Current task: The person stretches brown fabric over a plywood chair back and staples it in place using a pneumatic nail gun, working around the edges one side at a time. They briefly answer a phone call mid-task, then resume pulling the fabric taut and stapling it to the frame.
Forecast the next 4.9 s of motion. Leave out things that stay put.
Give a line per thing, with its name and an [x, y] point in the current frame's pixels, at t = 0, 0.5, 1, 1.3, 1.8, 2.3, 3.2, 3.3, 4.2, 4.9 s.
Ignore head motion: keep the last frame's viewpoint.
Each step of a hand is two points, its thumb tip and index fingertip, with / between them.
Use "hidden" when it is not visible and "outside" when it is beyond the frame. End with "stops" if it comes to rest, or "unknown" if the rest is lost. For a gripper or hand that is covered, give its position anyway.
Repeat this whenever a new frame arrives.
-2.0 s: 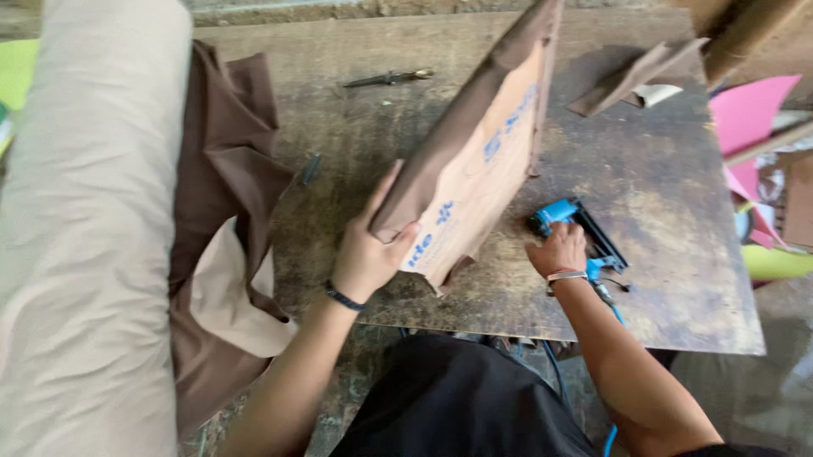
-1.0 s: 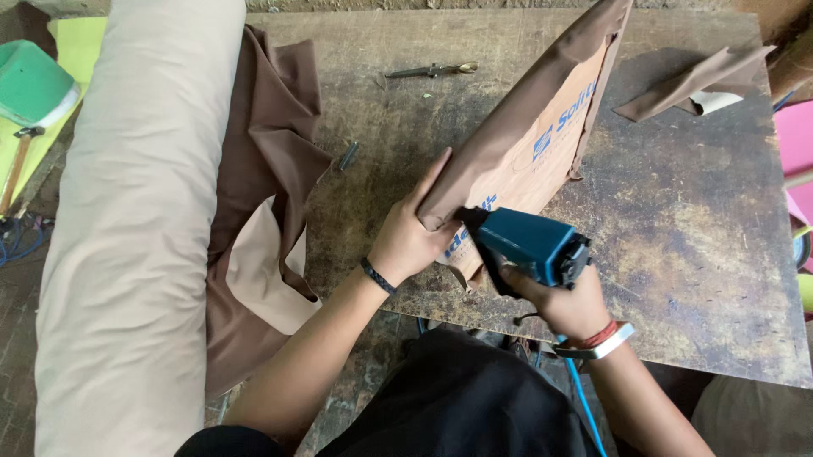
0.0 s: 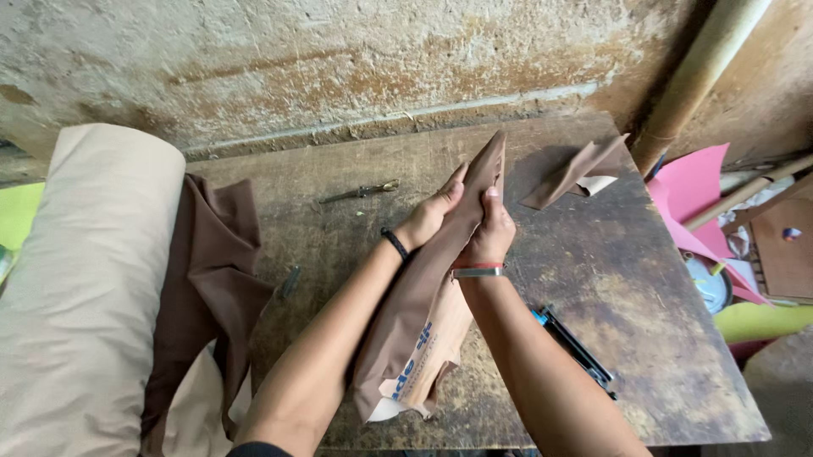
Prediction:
plywood chair back with brown fabric: [434, 289] [431, 286] [438, 290] [433, 290] [439, 291] [435, 294] [450, 264] [447, 263] [443, 279] [443, 276]
blue pneumatic staple gun: [568, 345] [568, 345] [558, 309] [593, 204] [581, 219] [550, 261] [563, 354] [563, 354] [563, 354] [531, 327]
left hand: [458, 180]/[471, 163] [454, 216]/[454, 157] [459, 221]/[463, 153] [456, 224]/[464, 155] [459, 228]/[470, 155] [462, 257]/[466, 152] [390, 292]/[415, 264] [387, 289]/[407, 259] [411, 287]/[418, 215] [416, 283]/[428, 210]
right hand: [497, 191]/[483, 197] [467, 223]/[462, 244] [523, 316]/[542, 302] [527, 217]/[533, 201] [524, 227]/[524, 213] [509, 268]/[506, 246] [431, 288]/[425, 316] [431, 288]/[426, 314] [476, 321]/[480, 319] [510, 322]/[522, 311]

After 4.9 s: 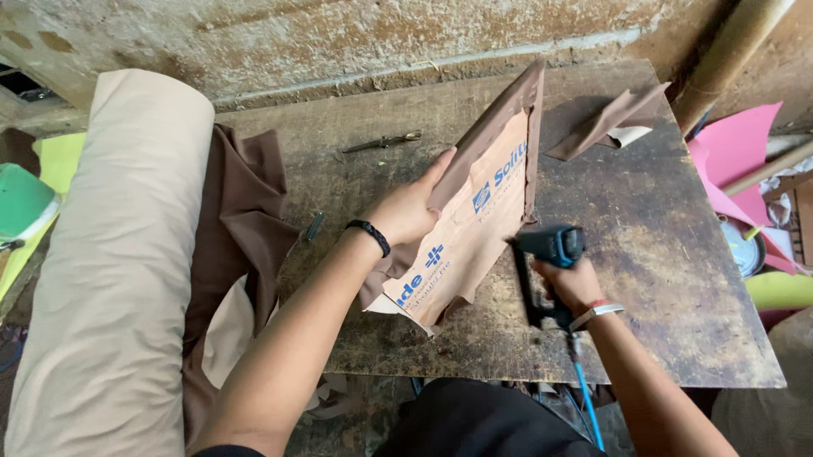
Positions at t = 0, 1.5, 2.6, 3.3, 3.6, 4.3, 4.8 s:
plywood chair back with brown fabric: [464, 209] [481, 207] [484, 205] [475, 216] [477, 200] [443, 258] [421, 252]
blue pneumatic staple gun: [549, 267] [475, 288] [480, 295] [585, 304] [584, 302] [606, 265] [606, 265]
left hand: [437, 215]/[452, 143] [450, 202]/[464, 158] [457, 205]/[471, 160] [394, 325]/[387, 248] [427, 248]/[406, 233] [460, 169]/[455, 172] [487, 124]/[514, 132]
right hand: [528, 266]/[541, 258] [462, 310]/[468, 283] [466, 305]/[470, 282] [559, 312]/[579, 282] [556, 316]/[576, 289] [520, 228]/[532, 200] [477, 161]/[488, 151]

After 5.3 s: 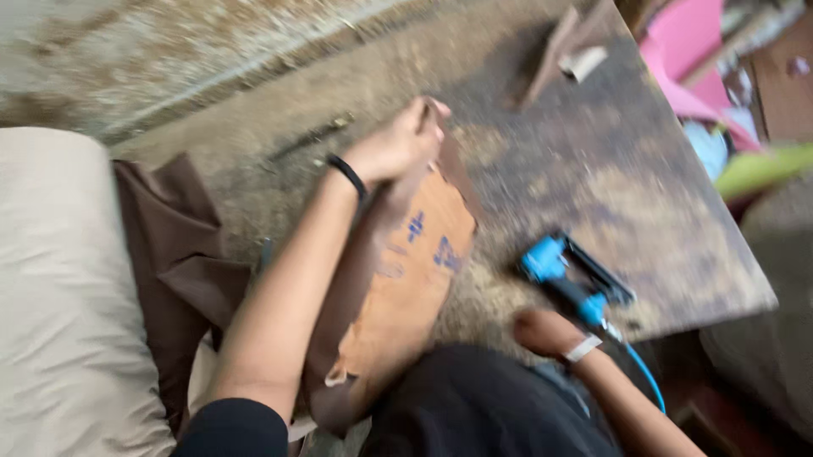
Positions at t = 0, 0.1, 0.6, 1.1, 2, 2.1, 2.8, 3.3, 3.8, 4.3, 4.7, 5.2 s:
black smartphone: hidden hidden hidden [621, 275] [546, 261] [542, 269] [534, 284] [538, 288] [540, 294] [539, 292] stops
right hand: [512, 332]/[516, 332] [565, 391]/[567, 391] [581, 406]/[582, 403] [615, 351]/[620, 282] [579, 283]/[543, 230] [581, 271]/[537, 235] [580, 250]/[523, 250] [588, 251]/[528, 249] [593, 251]/[527, 255] [596, 249]/[529, 251] [597, 249]/[533, 251] [600, 251]/[536, 254]

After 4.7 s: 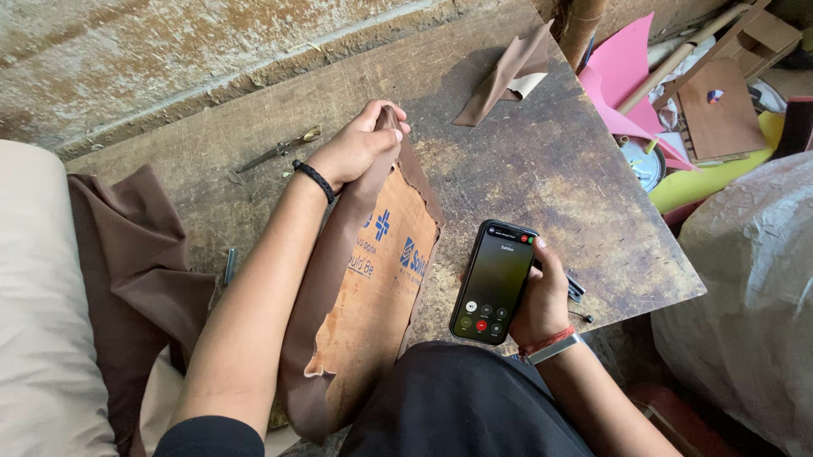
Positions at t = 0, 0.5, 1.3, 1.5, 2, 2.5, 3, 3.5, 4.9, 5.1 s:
blue pneumatic staple gun: [574, 289] [574, 289] [574, 289] [574, 289] [574, 289] [574, 289] [522, 264] [493, 210] [493, 218] [512, 252]
black smartphone: [493, 282] [491, 280] [520, 285] [545, 321] hidden hidden hidden hidden hidden hidden
left hand: [397, 136]/[401, 119] [397, 135]/[400, 121] [383, 137]/[388, 121] [383, 139]/[387, 123] [391, 137]/[395, 124] [382, 145]/[380, 157] [385, 150]/[379, 152] [389, 157]/[375, 144] [340, 240]/[342, 185] [253, 350]/[285, 280]
right hand: [539, 240]/[485, 246] [542, 242]/[489, 250] [563, 269]/[501, 255] [572, 302]/[527, 304] [537, 382]/[560, 403] [537, 378]/[570, 403] [522, 316]/[534, 300] [488, 236]/[494, 234] [485, 230]/[497, 223] [498, 268]/[507, 236]

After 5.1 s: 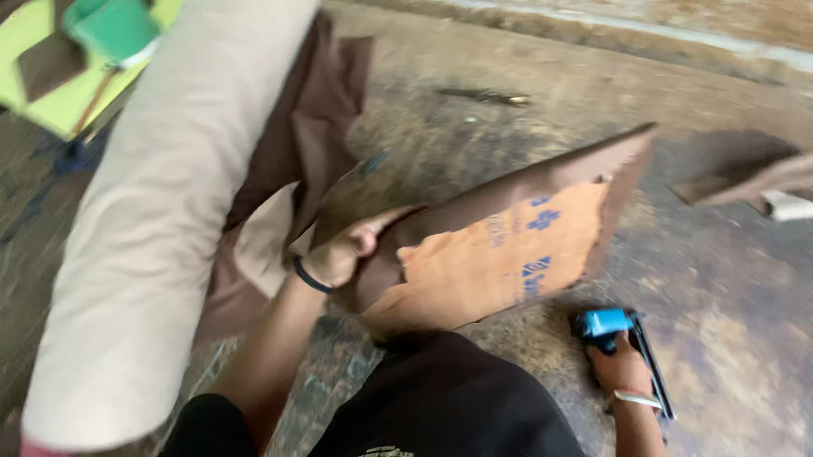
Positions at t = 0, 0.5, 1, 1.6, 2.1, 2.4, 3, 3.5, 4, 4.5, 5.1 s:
plywood chair back with brown fabric: [495, 248] [497, 245] [496, 218] [492, 236] [503, 229] [505, 226] [503, 229] [505, 234] [517, 255] [490, 253] [497, 253]
blue pneumatic staple gun: [616, 345] [593, 358] [593, 358] [618, 351] [505, 326] [469, 314] [471, 333] [467, 329] [621, 305] [602, 264] [652, 240]
left hand: [376, 245]/[426, 208] [381, 225]/[429, 262] [416, 221]/[451, 231] [436, 258]/[438, 198] [434, 263]/[441, 195] [437, 263]/[440, 197] [424, 278]/[423, 221] [421, 297]/[422, 220] [585, 141]/[633, 150] [570, 188]/[609, 137] [557, 200]/[615, 129]
right hand: [585, 345]/[619, 326] [414, 256]/[426, 287] [444, 245]/[440, 263] [571, 354]/[623, 339] [490, 352]/[505, 342] [460, 334]/[474, 321] [455, 352]/[472, 328] [459, 350]/[470, 338] [584, 320]/[615, 291] [578, 290]/[587, 267] [619, 260]/[628, 243]

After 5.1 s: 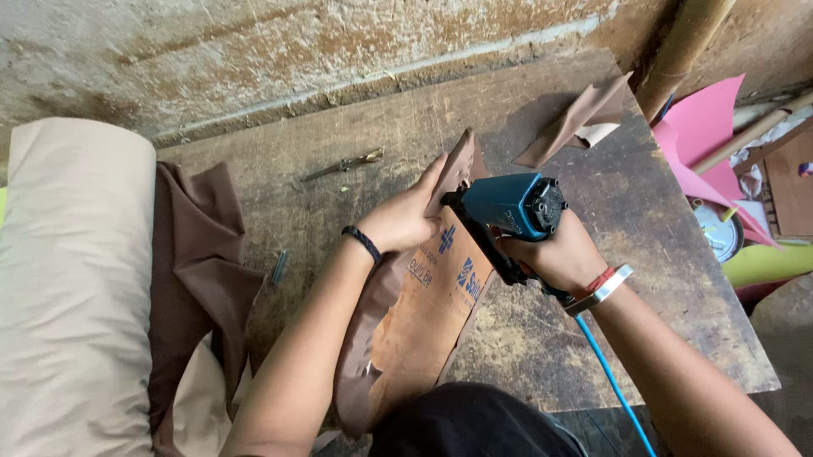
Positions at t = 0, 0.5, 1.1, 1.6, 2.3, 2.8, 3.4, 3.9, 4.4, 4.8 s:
plywood chair back with brown fabric: [417, 292] [429, 271] [431, 285] [440, 268] [434, 275] [449, 264] [446, 262] [441, 272] stops
blue pneumatic staple gun: [506, 222] [474, 307] [502, 265] [460, 345] [577, 309] [562, 316] [562, 316] [573, 300] [484, 285] [481, 305]
left hand: [434, 224]/[442, 151] [415, 255]/[410, 209] [419, 271]/[425, 205] [379, 270]/[401, 244] [356, 281]/[385, 250] [365, 252]/[407, 237] [406, 275]/[411, 224] [408, 285]/[409, 226] [416, 280]/[413, 222] [413, 285]/[407, 234]
right hand: [500, 246]/[499, 229] [473, 330]/[486, 329] [490, 292]/[490, 262] [458, 366]/[477, 360] [539, 310]/[548, 289] [400, 265]/[403, 292] [434, 287]/[435, 304] [553, 310]/[580, 296] [487, 320]/[495, 316] [482, 341]/[487, 329]

